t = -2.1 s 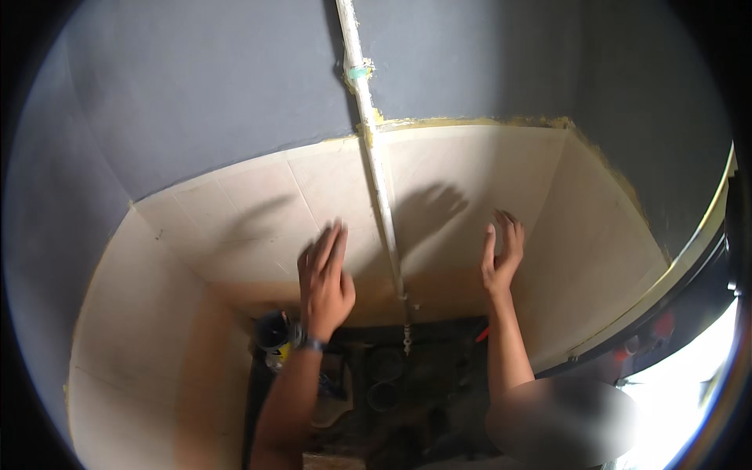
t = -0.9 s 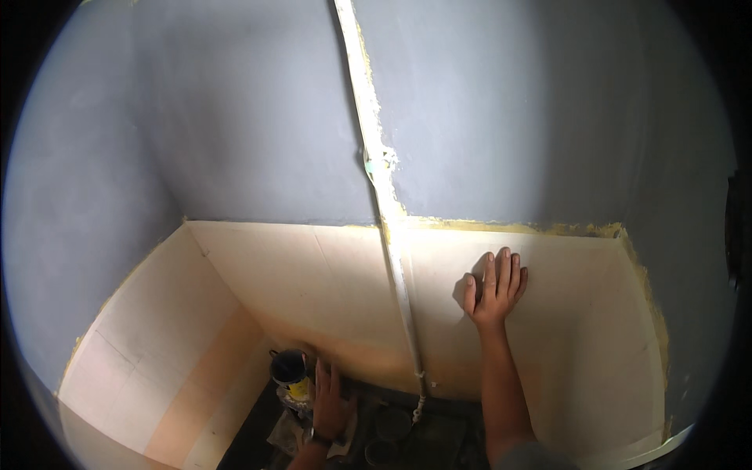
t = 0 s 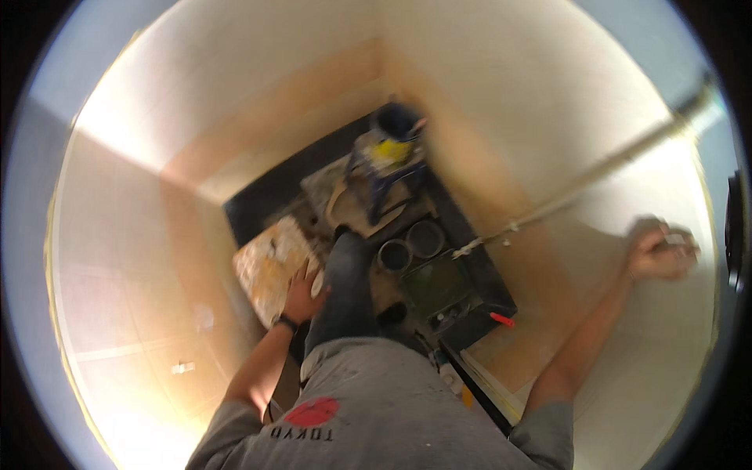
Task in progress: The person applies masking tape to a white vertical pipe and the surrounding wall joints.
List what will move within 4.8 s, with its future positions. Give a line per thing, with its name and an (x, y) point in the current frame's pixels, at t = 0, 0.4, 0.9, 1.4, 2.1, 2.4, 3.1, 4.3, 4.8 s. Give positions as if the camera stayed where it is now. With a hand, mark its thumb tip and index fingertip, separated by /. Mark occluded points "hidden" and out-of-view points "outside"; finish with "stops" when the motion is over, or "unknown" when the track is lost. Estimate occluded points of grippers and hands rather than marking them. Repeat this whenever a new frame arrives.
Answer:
roll of masking tape: hidden hidden (472, 392) (440, 390) (416, 387) (425, 310) (509, 286) hidden hidden
strip of masking tape: hidden hidden hidden hidden hidden hidden hidden (557, 264) (554, 287)
left hand: (326, 290)/(319, 265) (283, 309)/(270, 292) (282, 297)/(287, 287) (268, 302)/(266, 296) (276, 302)/(270, 290) (307, 297)/(318, 277) (483, 305)/(493, 286) (409, 269)/(406, 257) (405, 277)/(413, 253)
right hand: (665, 222)/(689, 233) (673, 224)/(695, 244) (427, 325)/(431, 325) (409, 389)/(417, 394) (420, 384)/(418, 385) (434, 316)/(430, 317) (512, 298)/(526, 280) (626, 280)/(623, 284) (613, 291)/(612, 297)

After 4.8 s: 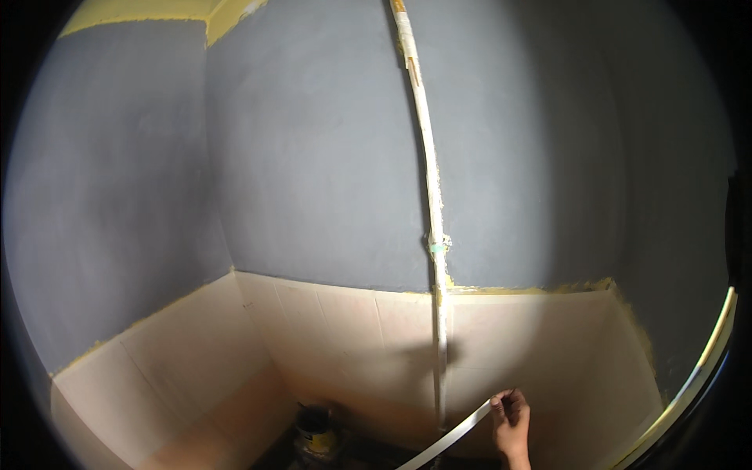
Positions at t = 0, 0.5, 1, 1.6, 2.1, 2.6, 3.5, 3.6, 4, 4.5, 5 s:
roll of masking tape: hidden hidden hidden (254, 409) (163, 432) outside hidden hidden hidden hidden hidden
strip of masking tape: (449, 437) (474, 437) (394, 452) (321, 453) (366, 459) (393, 418) (453, 459) (459, 455) (465, 422) (428, 332) (438, 156)
left hand: outside outside (315, 450)/(307, 448) (287, 407)/(275, 406) (179, 440)/(176, 424) outside (408, 432)/(410, 407) (453, 435)/(459, 402) (449, 377)/(455, 369) (424, 270)/(424, 266) (432, 81)/(419, 75)
right hand: (492, 399)/(496, 401) (520, 401)/(519, 402) (483, 431)/(482, 431) (321, 428)/(312, 418) (371, 416)/(369, 417) (418, 383)/(409, 360) (447, 438)/(491, 368) (452, 431)/(495, 362) (447, 399)/(475, 347) (435, 381)/(437, 371) (441, 211)/(453, 199)

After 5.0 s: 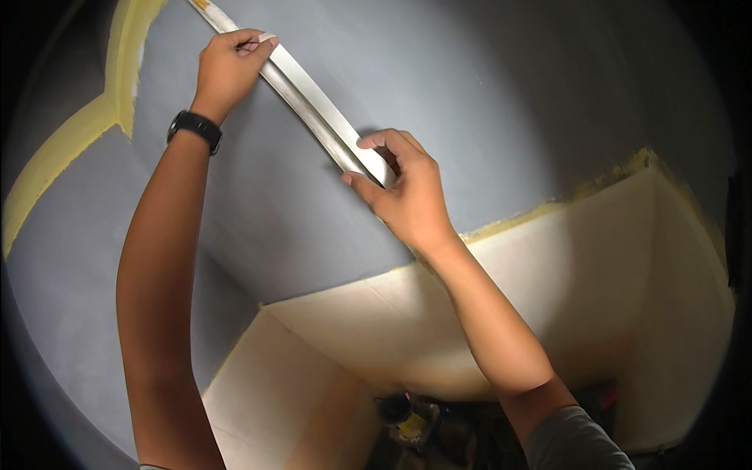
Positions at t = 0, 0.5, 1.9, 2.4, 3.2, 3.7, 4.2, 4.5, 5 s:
strip of masking tape: (325, 108) (297, 75) (295, 74) (294, 78) (297, 81) stops
left hand: (273, 39)/(263, 43) (250, 25)/(237, 32) (248, 24)/(248, 24) (244, 27)/(244, 24) (243, 31)/(238, 29) (245, 28)/(242, 27) (238, 26)/(240, 25) stops
right hand: (363, 169)/(367, 146) (350, 129)/(345, 119) (349, 135)/(345, 128) (345, 136)/(341, 133) (355, 146)/(351, 141) (357, 148)/(353, 144) (361, 148)/(351, 134) (359, 149)/(351, 140) (354, 156)/(349, 153)

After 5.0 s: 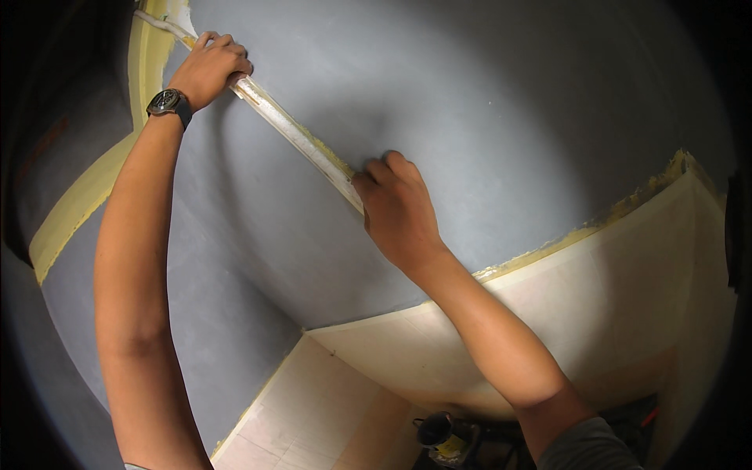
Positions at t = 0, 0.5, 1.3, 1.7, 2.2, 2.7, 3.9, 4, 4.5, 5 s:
strip of masking tape: (303, 128) (307, 132) (313, 135) (318, 142) (316, 141) (318, 144) (311, 145) (315, 149) stops
left hand: (234, 71)/(238, 74) (235, 72)/(240, 73) (235, 72)/(238, 71) (235, 72)/(238, 73) (236, 70)/(237, 73) (236, 68)/(236, 69) (289, 142)/(309, 124) (294, 138)/(310, 129) (290, 136)/(310, 131) (284, 146)/(309, 128)
right hand: (369, 196)/(364, 193) (379, 199)/(379, 203) (384, 202)/(383, 208) (386, 212)/(386, 216) (386, 214)/(384, 215) (395, 221)/(393, 223) (360, 201)/(357, 185) (360, 201)/(356, 185) (357, 198)/(354, 186) (356, 198)/(340, 160)

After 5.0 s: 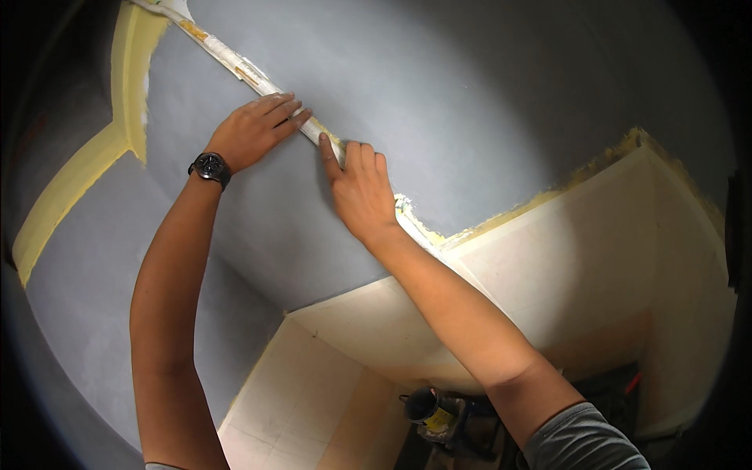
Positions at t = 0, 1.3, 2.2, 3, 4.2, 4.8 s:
strip of masking tape: (314, 126) (285, 110) stops
left hand: (277, 127)/(300, 111) (240, 79)/(243, 62) (254, 93)/(251, 77) (265, 86)/(260, 63) (383, 160)/(345, 137) (383, 160)/(342, 138)
right hand: (343, 173)/(329, 139) (357, 184)/(351, 162) (323, 150)/(337, 155) (307, 120)/(329, 116) (247, 56)/(267, 40) (230, 35)/(253, 27)

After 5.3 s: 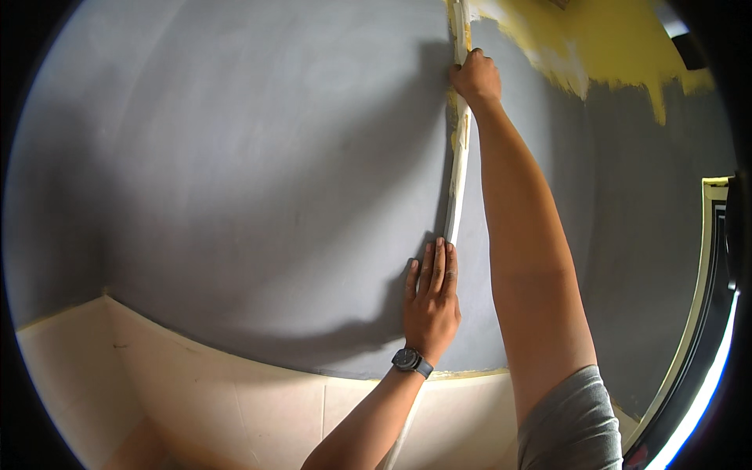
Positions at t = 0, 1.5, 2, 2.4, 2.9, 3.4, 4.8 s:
left hand: (445, 287)/(449, 245) (436, 285)/(436, 248) (441, 345)/(432, 299) outside unknown
right hand: (454, 68)/(471, 63) (431, 99)/(454, 76) (522, 280)/(540, 267) (453, 447)/(462, 440) (410, 308)/(434, 287) (417, 306)/(429, 292) outside

